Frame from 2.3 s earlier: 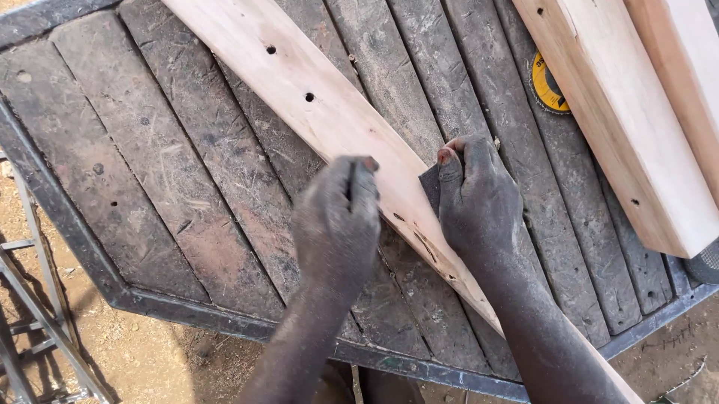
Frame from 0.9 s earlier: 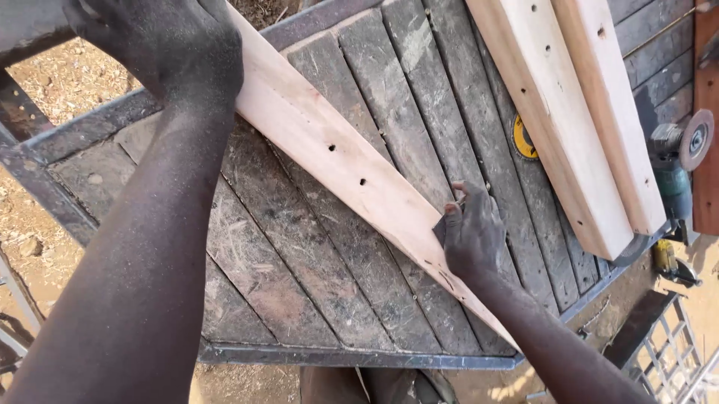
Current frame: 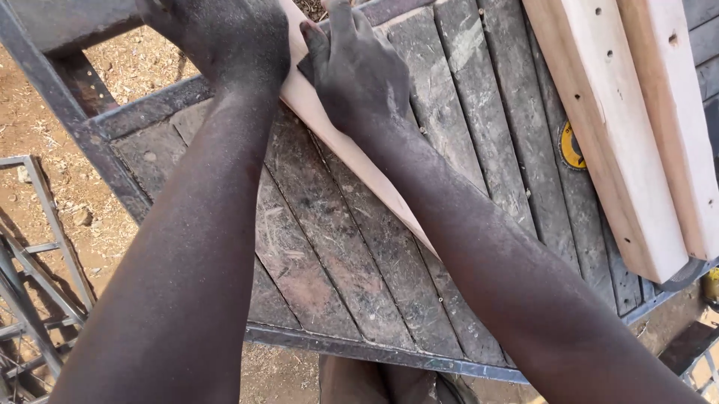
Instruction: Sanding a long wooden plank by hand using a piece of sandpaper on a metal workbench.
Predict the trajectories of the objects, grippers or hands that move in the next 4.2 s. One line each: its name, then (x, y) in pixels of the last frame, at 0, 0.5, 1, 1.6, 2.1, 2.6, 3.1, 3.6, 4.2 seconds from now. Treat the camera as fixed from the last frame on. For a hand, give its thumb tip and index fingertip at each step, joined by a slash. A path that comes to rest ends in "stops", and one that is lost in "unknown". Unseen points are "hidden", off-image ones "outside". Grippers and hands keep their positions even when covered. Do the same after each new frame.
long pale wooden plank: (418, 224) (458, 257) (450, 237) (458, 246) (518, 292) (484, 252) (456, 257) (451, 247) (448, 259)
folded dark sandpaper: (307, 67) (459, 239) (450, 243) (458, 256) (445, 246) (403, 202) (298, 23) outside (308, 50)
left hand: outside (209, 88)/(155, 47) (173, 112)/(126, 87) (170, 62)/(155, 79) (157, 60)/(149, 88) (174, 57)/(161, 88) (183, 65)/(166, 75) (188, 61)/(173, 79) (188, 63)/(168, 81)
right hand: (306, 29)/(329, 14) (461, 208)/(484, 173) (447, 209)/(468, 172) (457, 215)/(476, 175) (449, 207)/(472, 169) (401, 165)/(424, 127) outside outside outside

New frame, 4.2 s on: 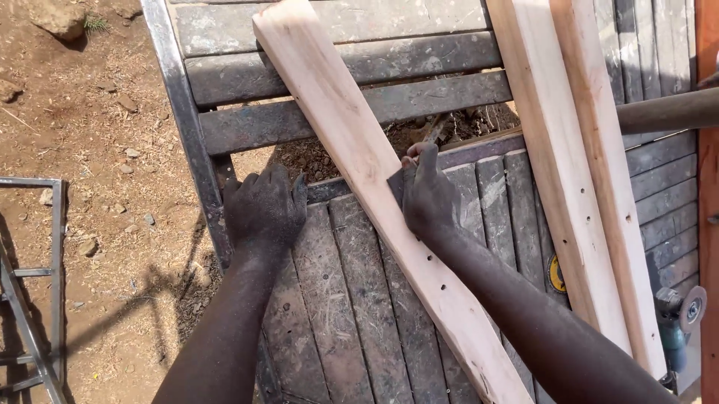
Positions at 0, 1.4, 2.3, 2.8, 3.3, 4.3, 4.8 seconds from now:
long pale wooden plank: (492, 365) (443, 339) (484, 381) (488, 382) outside outside outside
folded dark sandpaper: (398, 185) (309, 119) (426, 250) (422, 253) (411, 271) hidden hidden
left hand: (305, 174)/(280, 180) (291, 168)/(279, 171) (303, 166)/(279, 166) (298, 169)/(278, 173) (292, 163)/(281, 177) (285, 167)/(276, 180) (280, 152)/(265, 167)
right hand: (400, 150)/(405, 149) (286, 125)/(332, 70) (416, 224)/(421, 210) (419, 229)/(431, 192) (406, 249)/(417, 203) (339, 172)/(359, 136) (435, 266)/(446, 229)

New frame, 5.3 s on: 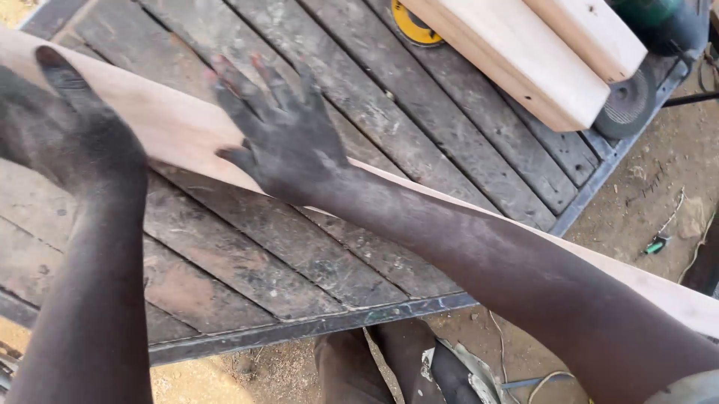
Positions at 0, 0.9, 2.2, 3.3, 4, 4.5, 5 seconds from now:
long pale wooden plank: (539, 238) (579, 261) (515, 245) (491, 231) (519, 241) (531, 249) (507, 238)
folded dark sandpaper: hidden (490, 222) (388, 219) (450, 240) (583, 250) (469, 227) (471, 226)
left hand: (42, 58)/outside (308, 84)/(292, 102) (303, 87)/(284, 98) (242, 104)/(250, 86) (310, 100)/(297, 116) (311, 106)/(293, 120) unknown
right hand: (212, 151)/(208, 78) (478, 234)/(500, 193) (348, 241)/(368, 214) (423, 254)/(431, 235) (568, 263)/(567, 232) (434, 243)/(447, 220) (431, 242)/(446, 214)

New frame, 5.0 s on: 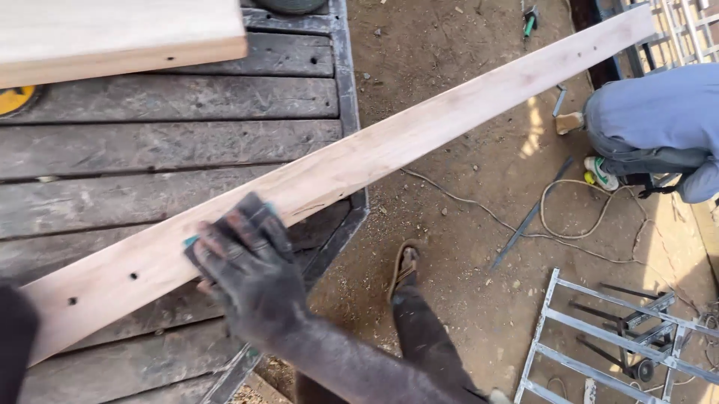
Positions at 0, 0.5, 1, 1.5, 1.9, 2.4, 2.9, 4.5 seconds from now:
long pale wooden plank: (331, 174) (320, 177) (312, 186) (350, 173) (313, 184) (141, 263) (147, 262) hidden
folded dark sandpaper: (234, 224) (532, 84) (534, 85) (440, 139) (391, 147) (265, 199) (185, 248) (289, 173)
right hand: (198, 279)/(193, 241) (493, 106)/(488, 87) (517, 110)/(513, 80) (428, 165)/(422, 139) (380, 178)/(369, 151) (244, 241)/(216, 219) (208, 275)/(161, 267) (286, 216)/(273, 194)

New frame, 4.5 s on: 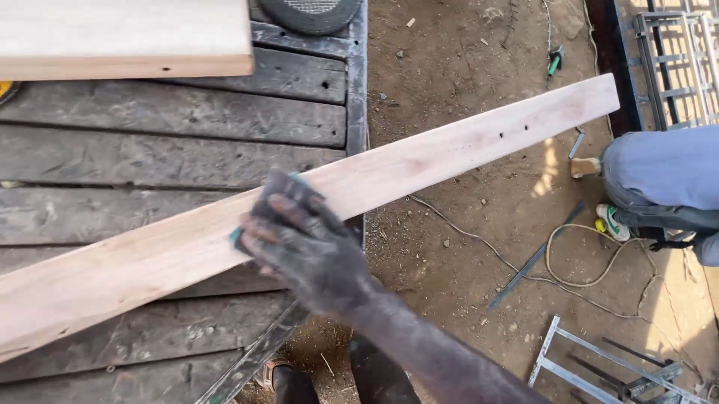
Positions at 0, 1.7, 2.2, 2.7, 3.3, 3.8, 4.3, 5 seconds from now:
long pale wooden plank: hidden (227, 231) (234, 229) (242, 227) (236, 241) (229, 242) (221, 244) (283, 217)
folded dark sandpaper: (273, 208) (585, 79) (586, 95) (620, 83) (594, 89) (513, 143) (434, 172) (411, 187)
right hand: (263, 254)/(252, 229) (568, 95)/(566, 77) (569, 109)/(569, 95) (602, 94)/(605, 77) (574, 102)/(584, 76) (498, 174)/(491, 165) (418, 210)/(421, 183) (385, 223)/(388, 185)

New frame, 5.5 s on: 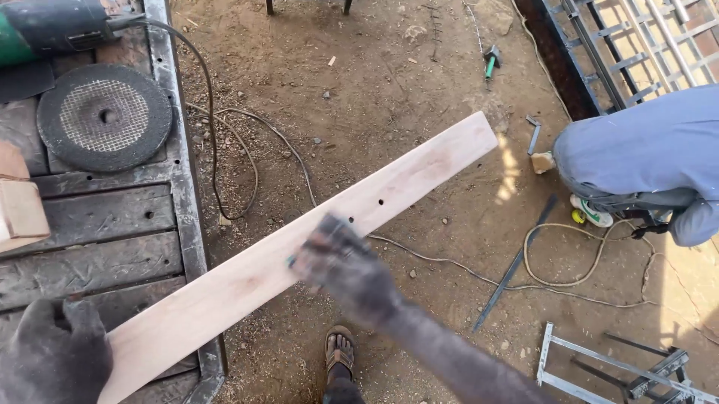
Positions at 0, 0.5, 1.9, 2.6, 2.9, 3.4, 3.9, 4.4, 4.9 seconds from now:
long pale wooden plank: (140, 348) (137, 350) (177, 347) (169, 387) outside outside outside stops
folded dark sandpaper: (322, 240) (500, 122) (350, 208) (377, 244) (263, 325) (367, 251) (366, 280) (332, 286) (197, 384)
left hand: (75, 301)/(84, 314) (86, 291)/(94, 312) (214, 349)/(146, 341) (174, 374)/(128, 366) (69, 375)/(65, 395) (21, 398)/outside (25, 398)/outside (26, 392)/outside (32, 398)/outside
right hand: (317, 265)/(296, 259) (494, 132)/(484, 117) (330, 237)/(333, 213) (358, 267)/(357, 232) (239, 351)/(235, 319) (335, 273)/(338, 252) (340, 304)/(324, 284) (321, 307)/(292, 299) (208, 400)/outside

